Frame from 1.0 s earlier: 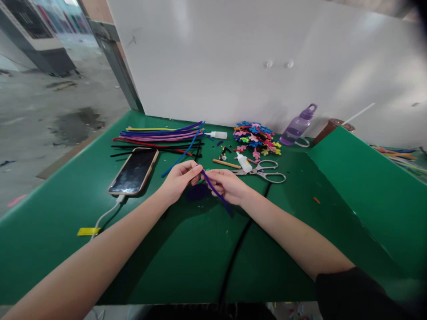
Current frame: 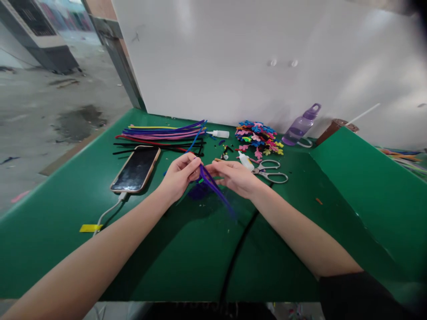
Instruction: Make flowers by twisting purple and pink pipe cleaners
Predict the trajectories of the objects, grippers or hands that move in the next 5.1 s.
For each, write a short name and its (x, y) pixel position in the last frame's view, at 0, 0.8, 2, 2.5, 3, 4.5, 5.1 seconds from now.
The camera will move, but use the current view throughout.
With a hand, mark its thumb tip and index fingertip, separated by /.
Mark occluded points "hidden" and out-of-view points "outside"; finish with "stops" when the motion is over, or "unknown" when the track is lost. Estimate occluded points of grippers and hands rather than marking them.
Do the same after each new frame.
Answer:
purple pipe cleaner: (210, 182) (209, 184) (208, 179) (206, 178) (206, 176) (204, 172) (207, 177)
left hand: (201, 160)/(197, 168) (209, 167)/(202, 177) (206, 165)/(208, 165) (205, 165)/(205, 168) (210, 172)/(209, 179) (204, 166)/(205, 170) (203, 164)/(204, 168)
right hand: (212, 162)/(206, 173) (209, 175)/(211, 182) (209, 170)/(209, 174) (214, 170)/(209, 170) (214, 168)/(211, 168) (212, 173)/(203, 173) (207, 169)/(202, 176)

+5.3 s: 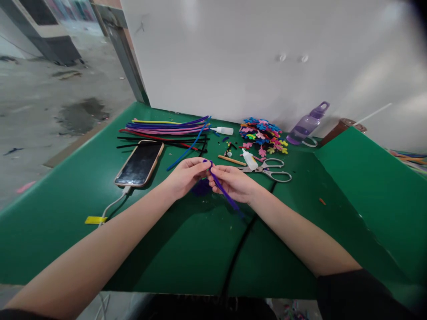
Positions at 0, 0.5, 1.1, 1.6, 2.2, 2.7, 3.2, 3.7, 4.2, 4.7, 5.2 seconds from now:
purple pipe cleaner: (218, 182) (211, 169) (219, 176) (214, 173) (220, 175) (217, 175) (215, 178) (212, 173) (206, 169) (210, 175) (208, 171)
left hand: (211, 164)/(211, 168) (211, 163)/(201, 174) (215, 167)/(214, 165) (212, 167)/(209, 170) (158, 143)/(142, 141) (160, 162)/(134, 148) (159, 162)/(133, 148) (199, 157)/(199, 164) (205, 161)/(205, 168) (214, 174)/(211, 180) (211, 171)/(210, 176)
right hand: (211, 170)/(211, 175) (212, 172)/(212, 174) (216, 168)/(224, 173) (214, 172)/(213, 177) (216, 165)/(216, 172) (213, 166)/(214, 173) (212, 168)/(213, 173) (212, 168)/(214, 174) (211, 170)/(208, 171) (216, 171)/(212, 171) (217, 169)/(213, 170)

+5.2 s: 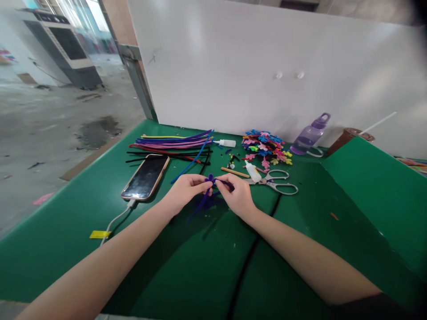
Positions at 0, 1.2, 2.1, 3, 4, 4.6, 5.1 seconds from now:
left hand: (213, 185)/(212, 189) (216, 188)/(214, 195) (207, 176)/(206, 183) (211, 179)/(210, 186) (205, 175)/(212, 167) (211, 182)/(208, 183) (204, 172)/(209, 178)
right hand: (219, 182)/(215, 183) (219, 187)/(215, 186) (214, 188)/(210, 188) (212, 183)/(211, 191) (216, 179)/(219, 188) (211, 185)/(217, 193) (212, 182)/(216, 189)

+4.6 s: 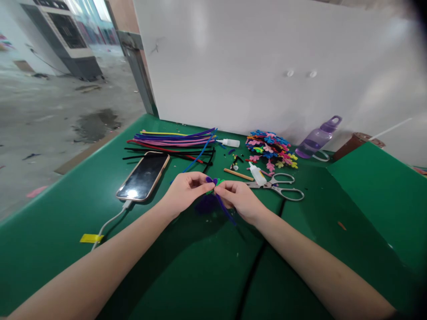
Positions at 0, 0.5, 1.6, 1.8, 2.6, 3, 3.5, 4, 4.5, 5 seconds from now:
left hand: (216, 186)/(212, 187) (208, 174)/(212, 181) (215, 185)/(216, 183) stops
right hand: (216, 190)/(221, 197) (216, 186)/(220, 193) (219, 185)/(217, 189) (219, 185)/(217, 191) (215, 190)/(215, 193) (217, 188)/(218, 190) (217, 188)/(217, 193) (218, 185)/(217, 189) stops

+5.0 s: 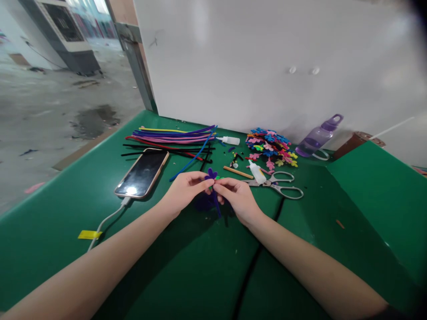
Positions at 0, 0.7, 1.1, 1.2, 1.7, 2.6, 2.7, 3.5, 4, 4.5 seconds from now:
left hand: (214, 182)/(213, 186) (211, 177)/(210, 181) (214, 181)/(214, 184) (211, 178)/(214, 171) (215, 191)/(220, 188) (212, 185)/(206, 194) (211, 182)/(208, 190) (215, 182)/(211, 187) (214, 180)/(211, 185) (216, 184)/(210, 190)
right hand: (215, 186)/(214, 186) (219, 182)/(217, 192) (216, 187)/(216, 192) (217, 186)/(217, 192) (220, 190)/(218, 197) (216, 192)/(215, 195) (215, 189)/(215, 194) (213, 188)/(216, 198) (214, 186)/(211, 191) (212, 190)/(216, 195)

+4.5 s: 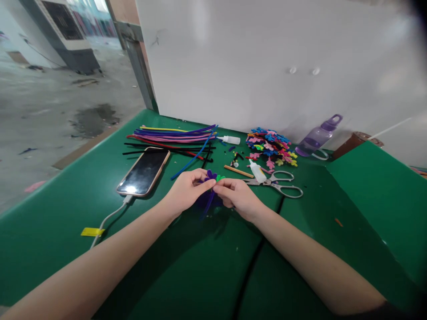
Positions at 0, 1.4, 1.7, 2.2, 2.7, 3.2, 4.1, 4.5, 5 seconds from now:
purple pipe cleaner: (212, 185) (217, 172) (211, 176) (210, 178) (211, 182) (209, 178) (213, 180) (213, 181) (210, 178)
left hand: (217, 182)/(212, 188) (217, 182)/(214, 178) (216, 180)/(214, 182) (215, 183)/(212, 189) (216, 186)/(212, 191) (216, 183)/(213, 187) (221, 187)/(220, 188) (221, 186)/(219, 189) (218, 181)/(217, 183)
right hand: (214, 188)/(217, 193) (221, 178)/(220, 180) (218, 183)/(216, 183) (223, 183)/(217, 182) (222, 184)/(217, 183) (223, 184)/(219, 183) stops

